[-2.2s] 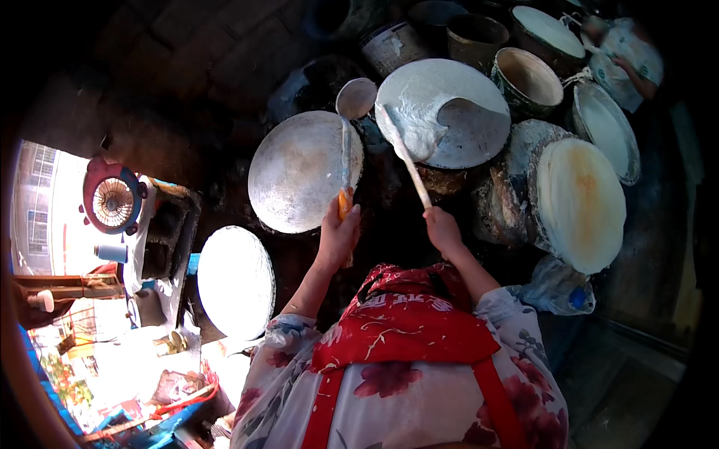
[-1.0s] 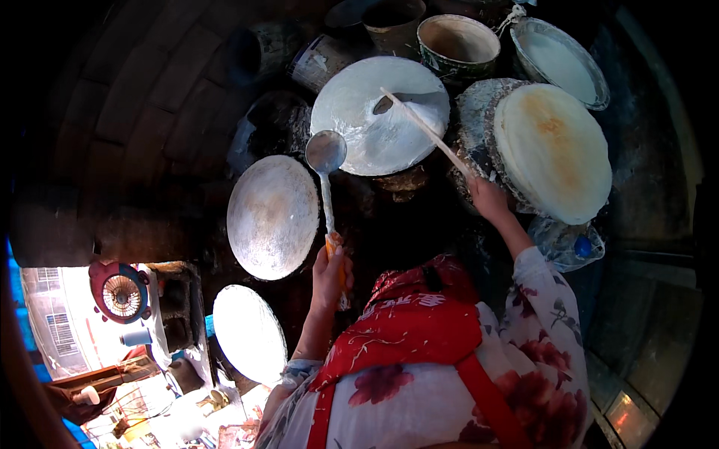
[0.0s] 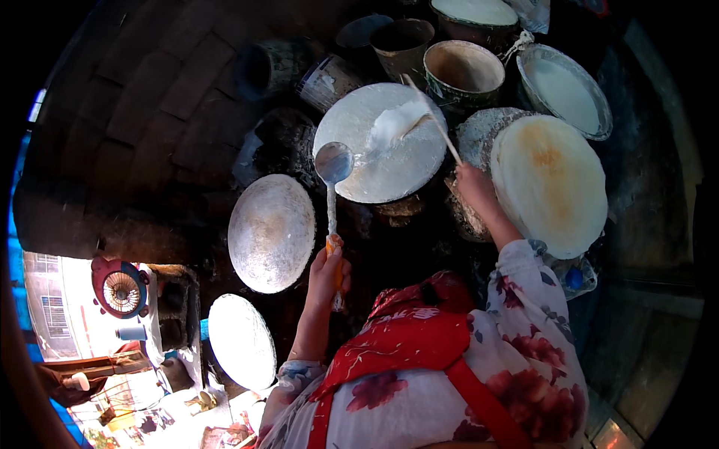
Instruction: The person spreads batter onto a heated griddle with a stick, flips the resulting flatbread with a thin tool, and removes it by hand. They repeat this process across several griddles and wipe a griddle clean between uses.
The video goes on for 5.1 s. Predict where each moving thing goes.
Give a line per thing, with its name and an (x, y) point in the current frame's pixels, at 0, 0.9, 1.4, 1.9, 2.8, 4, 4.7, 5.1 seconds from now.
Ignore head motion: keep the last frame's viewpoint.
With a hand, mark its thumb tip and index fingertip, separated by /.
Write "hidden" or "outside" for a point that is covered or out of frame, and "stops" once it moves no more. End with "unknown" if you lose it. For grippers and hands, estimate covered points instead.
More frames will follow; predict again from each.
metal ladle with orange handle: (331, 211) (353, 198) (316, 213) (266, 271) (251, 245) (235, 258) (242, 298) (245, 312)
long flat wooden spreading stick: (436, 121) (393, 181) (403, 105) (393, 155) (326, 198) (286, 197) (265, 194) (255, 205)
left hand: (338, 248)/(344, 245) (363, 223)/(367, 225) (306, 230)/(320, 223) (263, 293)/(276, 282) (262, 261)/(264, 256) (258, 285)/(240, 273) (269, 323)/(248, 315) (273, 335)/(253, 332)
right hand: (452, 177)/(455, 179) (415, 223)/(422, 227) (439, 165)/(444, 171) (438, 195)/(445, 195) (369, 238)/(379, 243) (320, 227)/(325, 224) (306, 204)/(309, 203) (298, 207)/(299, 204)

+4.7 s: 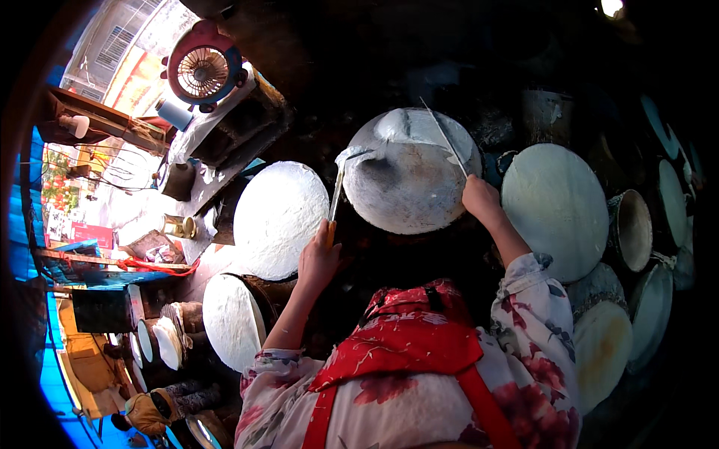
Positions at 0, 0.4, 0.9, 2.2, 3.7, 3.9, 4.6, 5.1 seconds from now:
metal ladle with orange handle: (336, 200) (325, 215) (310, 229) (348, 260) (320, 257) (325, 251) (337, 249) (328, 255)
long flat wooden spreading stick: (445, 138) (424, 134) (393, 169) (429, 218) (430, 231) (465, 213) (468, 173) (483, 172)
left hand: (339, 246)/(324, 220) (334, 262)/(314, 240) (325, 267)/(316, 254) (356, 314)/(341, 291) (320, 292)/(328, 286) (328, 283)/(333, 278) (338, 290)/(344, 284) (331, 292)/(337, 286)
right hand: (469, 187)/(469, 188) (458, 180)/(459, 178) (451, 197)/(449, 192) (484, 243)/(493, 243) (451, 289)/(454, 298) (478, 269)/(475, 283) (487, 223)/(491, 232) (486, 230)/(489, 236)

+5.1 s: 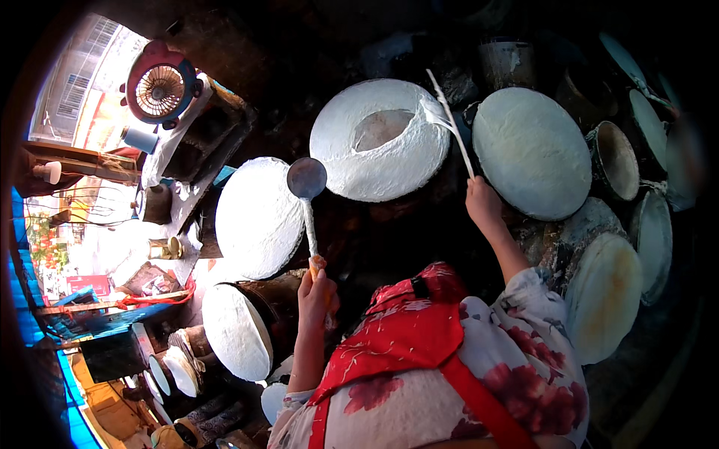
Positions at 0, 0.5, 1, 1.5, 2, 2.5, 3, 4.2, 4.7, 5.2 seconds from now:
metal ladle with orange handle: (311, 233) (325, 222) (323, 227) (317, 222) (317, 202) (315, 197) (303, 208) (237, 340) (261, 405) (274, 439)
long flat wooden spreading stick: (453, 125) (417, 140) (420, 120) (375, 152) (382, 165) (368, 154) (335, 160) (362, 197) (461, 161) (427, 205)
left hand: (321, 270)/(326, 264) (326, 258)/(336, 253) (324, 259)/(334, 256) (323, 253)/(330, 251) (326, 230)/(327, 233) (325, 219)/(327, 221) (308, 238)/(315, 235) (244, 362)/(246, 346) (272, 422)/(272, 408) outside/(284, 440)
right hand: (468, 181)/(473, 187) (444, 191)/(449, 194) (450, 172)/(452, 173) (433, 182)/(433, 181) (412, 221)/(415, 221) (404, 196)/(407, 196) (374, 212)/(382, 214) (425, 207)/(433, 204) (476, 212)/(484, 211) (451, 245)/(460, 246)

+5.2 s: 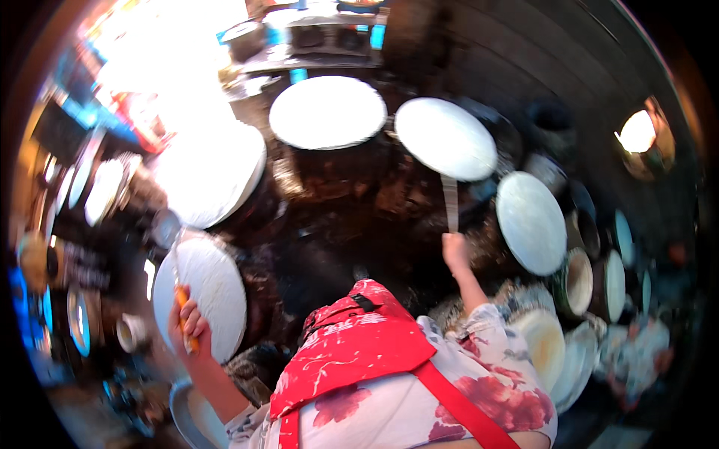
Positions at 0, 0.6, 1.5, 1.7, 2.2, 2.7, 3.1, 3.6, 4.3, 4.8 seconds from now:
metal ladle with orange handle: (178, 275) (163, 326) (166, 371) (161, 366) (200, 285) (363, 245) (431, 245) (409, 245) (245, 441) (254, 424)
long flat wooden spreading stick: (451, 196) (300, 159) (181, 205) (136, 111) (345, 172) (616, 335) (538, 420) (566, 282) (306, 337) (287, 357)
large thin round flatbread: (210, 171) (210, 171) (199, 167) (175, 124) (362, 262) (561, 311) (521, 364) (537, 362) hidden hidden
left hand: (175, 302)/(186, 286) (173, 346)/(177, 332) (180, 383)/(180, 372) (176, 380)/(176, 367) (196, 317)/(210, 307) (337, 263)/(354, 265) (407, 255)/(420, 260) (389, 264)/(404, 267) (259, 443)/(263, 442) (263, 427)/(269, 429)
right hand: (446, 235)/(449, 242) (336, 183)/(336, 181) (220, 149)/(223, 148) (202, 98)/(212, 96) (381, 202)/(387, 207) (575, 350)/(571, 353) (511, 409)/(508, 409) (531, 330)/(524, 335) (351, 317)/(364, 310) (326, 344)/(340, 338)

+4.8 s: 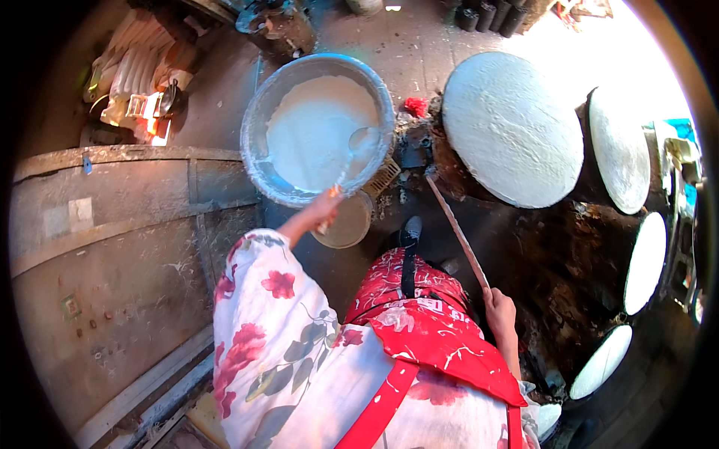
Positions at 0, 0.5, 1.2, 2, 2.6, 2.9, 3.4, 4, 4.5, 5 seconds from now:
metal ladle with orange handle: (342, 180) (303, 173) (298, 118) (654, 198) (637, 151) (634, 139) (629, 126) (617, 112) (603, 105) (608, 114)
long flat wooden spreading stick: (458, 233) (439, 175) (501, 165) (640, 215) (644, 206) (648, 197) (635, 165) (642, 177) (626, 150) (639, 147)
left hand: (343, 194)/(339, 199) (294, 220)/(315, 215) (306, 138)/(320, 141) (646, 218)/(644, 205) (624, 168)/(627, 148) (620, 157)/(623, 135) (616, 146)/(617, 123) (608, 135)/(607, 111) (597, 128)/(594, 107) (603, 141)/(598, 134)
right hand: (487, 290)/(490, 300) (477, 239)/(478, 250) (511, 239)/(503, 249) (618, 239)/(615, 236) (622, 227)/(619, 226) (627, 220)/(623, 219) (619, 195)/(616, 194) (629, 201)/(627, 200) (625, 188)/(623, 187) (634, 184)/(632, 184)

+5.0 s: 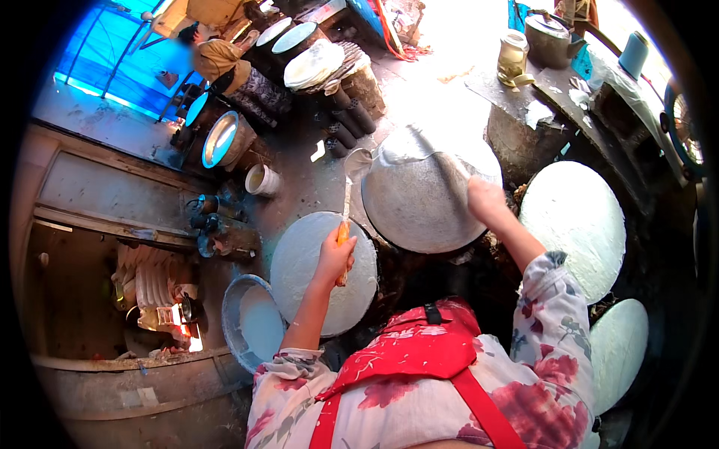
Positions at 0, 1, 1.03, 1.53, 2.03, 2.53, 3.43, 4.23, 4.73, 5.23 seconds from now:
metal ladle with orange handle: (346, 208) (331, 248) (331, 251) (342, 265) (358, 276) (316, 262) (300, 287) (334, 276) (349, 280) (344, 277)
long flat wooden spreading stick: (443, 155) (408, 192) (410, 199) (432, 213) (435, 228) (387, 248) (431, 255) (463, 252) (467, 247) (463, 178)
left hand: (355, 237)/(352, 234) (340, 274)/(340, 270) (340, 277)/(340, 272) (351, 296)/(350, 286) (361, 314)/(350, 291) (325, 305)/(327, 291) (302, 316)/(311, 310) (332, 307)/(341, 302) (343, 311)/(352, 307) (339, 310)/(348, 304)
right hand: (470, 193)/(472, 193) (469, 206)/(469, 205) (472, 219)/(473, 218) (501, 227)/(502, 225) (484, 263)/(496, 263) (405, 291)/(409, 293) (442, 309)/(437, 318) (478, 307)/(475, 314) (494, 300)/(495, 307) (483, 211)/(486, 217)

